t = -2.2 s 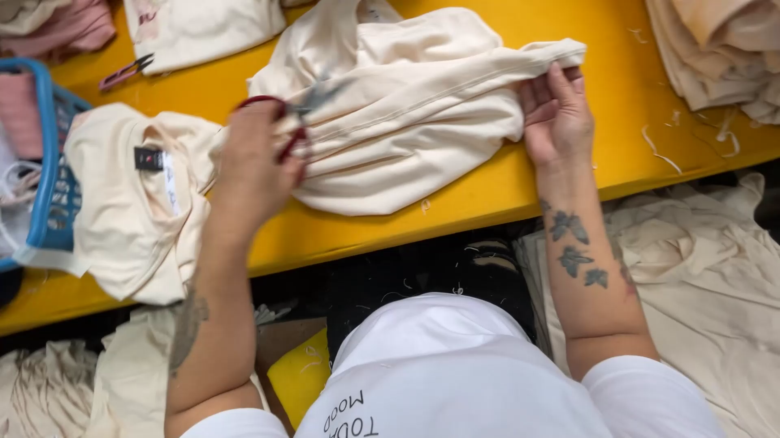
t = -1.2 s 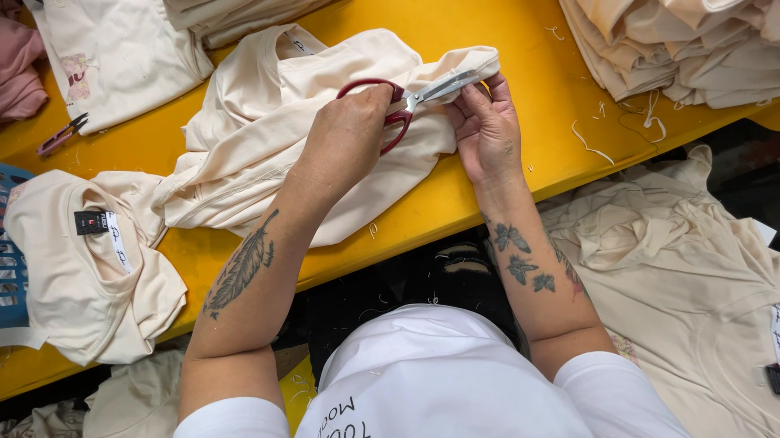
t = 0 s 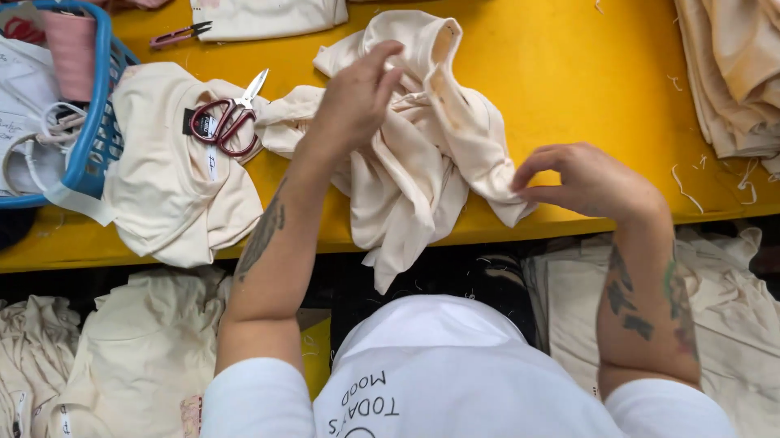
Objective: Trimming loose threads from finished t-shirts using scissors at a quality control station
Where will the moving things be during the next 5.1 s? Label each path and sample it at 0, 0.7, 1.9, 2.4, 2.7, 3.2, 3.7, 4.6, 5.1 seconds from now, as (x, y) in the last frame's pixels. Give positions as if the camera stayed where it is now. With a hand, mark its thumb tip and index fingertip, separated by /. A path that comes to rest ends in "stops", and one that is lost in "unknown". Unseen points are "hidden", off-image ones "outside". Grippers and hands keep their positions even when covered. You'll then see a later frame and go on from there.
cream FUBU t-shirt: (414, 146) (422, 147) (448, 143) (445, 143) (437, 147) (510, 83) (515, 116) (513, 110) (501, 109)
left hand: (402, 70)/(403, 49) (412, 107)/(413, 100) (469, 226)/(472, 235) (443, 250)/(443, 253) (409, 182)/(409, 142) (510, 109)/(528, 97) (516, 21)/outside (427, 141)/(433, 136) (230, 131)/(208, 118)
right hand: (520, 198)/(516, 193) (524, 86)/(523, 96) (473, 215)/(479, 200) (460, 226)/(463, 207) (482, 218)/(492, 229) (595, 156)/(588, 142) (441, 144)/(448, 113) (531, 91)/(491, 96) (494, 115)/(505, 94)

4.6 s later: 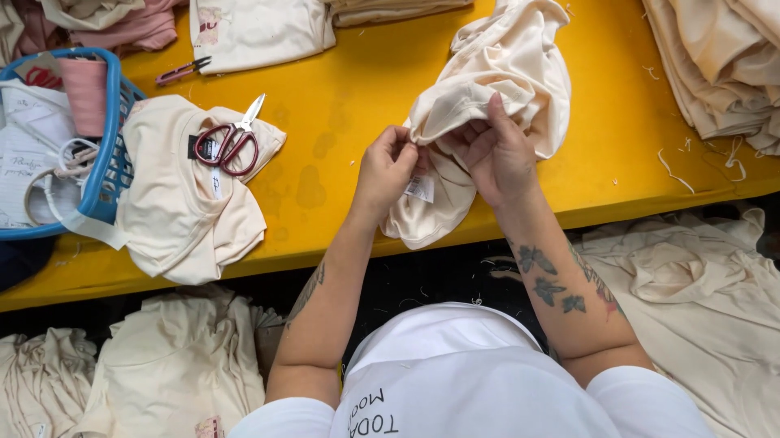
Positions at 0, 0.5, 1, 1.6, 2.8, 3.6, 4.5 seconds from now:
red-handled scissors: (236, 134) (242, 138) (280, 128) (405, 152) (410, 155) (396, 147) (401, 159)
left hand: (413, 146)/(418, 141) (231, 155)/(211, 145) (307, 141)/(296, 128) (379, 181)/(391, 143) (382, 175)/(396, 148) (367, 161)/(378, 135) (375, 183)/(385, 152)
right hand: (498, 89)/(463, 97) (470, 115)/(481, 97) (479, 114)/(480, 101) (451, 142)/(457, 124) (467, 138)/(475, 127) (458, 135)/(463, 123) (460, 135)/(468, 121)

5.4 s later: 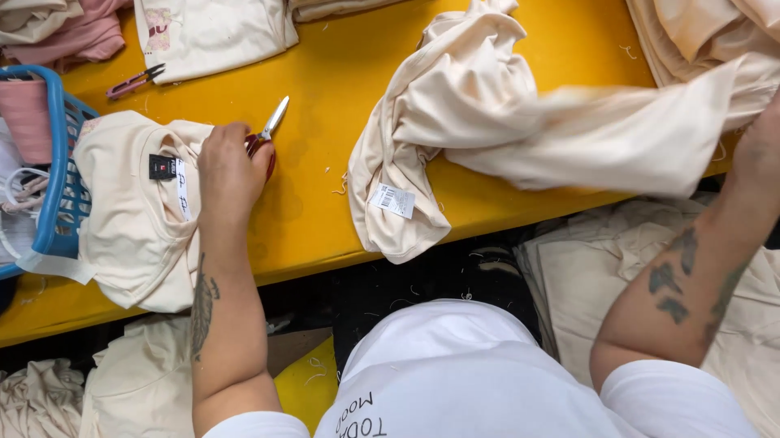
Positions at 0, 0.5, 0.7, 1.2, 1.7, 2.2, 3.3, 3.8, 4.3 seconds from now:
cream FUBU t-shirt: (490, 123) (501, 130) (490, 158) (479, 161) (436, 50) (444, 65) (458, 71) stops
red-handled scissors: (263, 139) (255, 147) (255, 147) (255, 147) (255, 147) (255, 147) (259, 148) (259, 143) (333, 153)
left hand: (272, 147)/(250, 135) (485, 210)/(508, 196) (406, 113)/(407, 103) (335, 84)/(324, 70) (350, 132)/(332, 95) (327, 130)/(324, 119) (256, 176)/(235, 158) (255, 168)/(241, 153) (317, 185)/(316, 142)

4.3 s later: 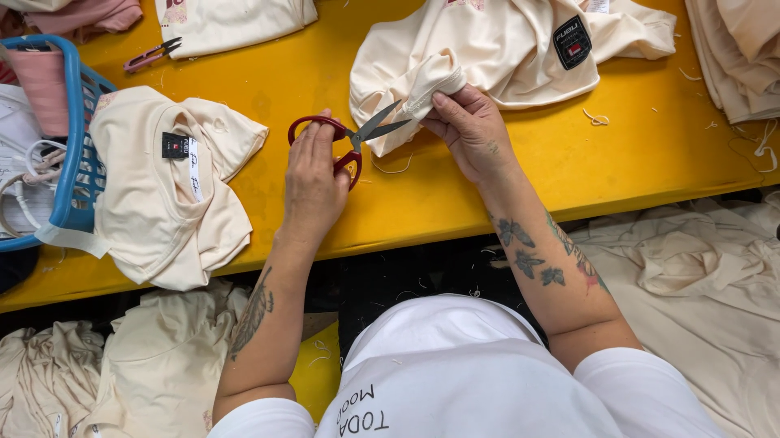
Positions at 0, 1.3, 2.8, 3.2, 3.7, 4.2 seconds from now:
red-handled scissors: (351, 140) (367, 128) (381, 129) (380, 129) (380, 129) (302, 109)
left hand: (334, 171)/(335, 126) (345, 152)/(349, 107) (360, 161)/(367, 121) (358, 162)/(364, 126) (360, 162)/(365, 122) (300, 140)/(294, 114)
right hand: (437, 99)/(429, 86) (434, 100)/(427, 90) (424, 112)/(428, 91) (422, 114)/(428, 91) (419, 115)/(425, 92) (406, 162)/(408, 138)

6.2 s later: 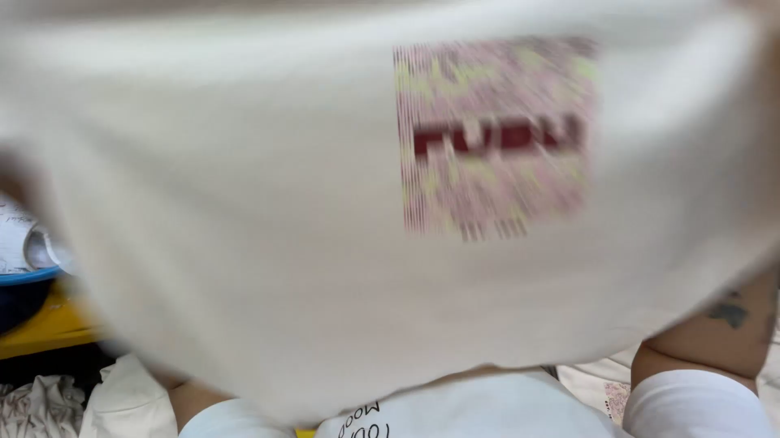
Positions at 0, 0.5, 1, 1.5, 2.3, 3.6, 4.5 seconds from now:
cream FUBU t-shirt: (402, 201) (414, 189) (424, 222) (423, 219) (416, 215) (383, 215) (408, 209)
left hand: (91, 7)/outside (314, 180)/(305, 160) (267, 246)/(275, 240) (389, 129)/(396, 119) (357, 109)/(358, 103) (285, 179)/(265, 179) (176, 78)/(182, 74)
right hand: (753, 51)/(734, 24) (549, 167)/(564, 149) (622, 224)/(618, 219) (452, 156)/(473, 175) (524, 134)/(524, 131) (449, 183)/(445, 182) (462, 184)/(460, 184)

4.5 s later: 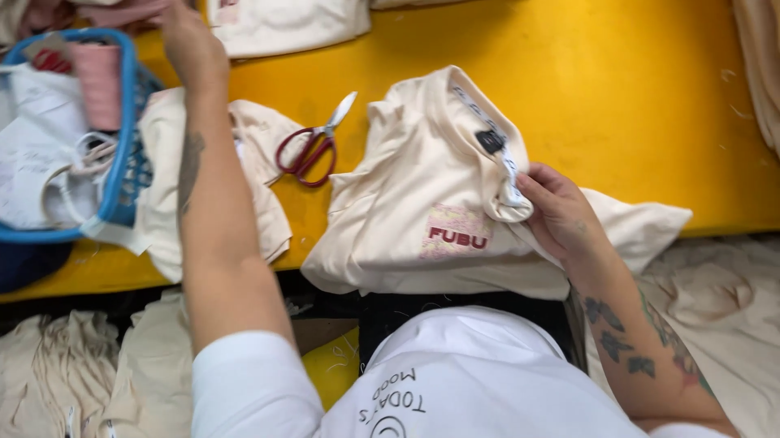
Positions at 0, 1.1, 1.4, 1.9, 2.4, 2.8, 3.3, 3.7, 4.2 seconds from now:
pink thread snips: hidden (451, 182) (491, 180) (501, 177) (501, 176) (499, 174) (502, 186) (495, 177) (501, 185)
left hand: (184, 12)/(191, 7) (486, 176)/(488, 176) (496, 192)/(499, 166) (498, 189)/(503, 160) (497, 187)/(505, 158) (493, 182)/(506, 164) (498, 196)/(501, 171) (491, 185)/(502, 169) (496, 194)/(501, 172)
right hand: (520, 179)/(516, 178) (501, 181)/(496, 177) (512, 174)/(504, 173) stops

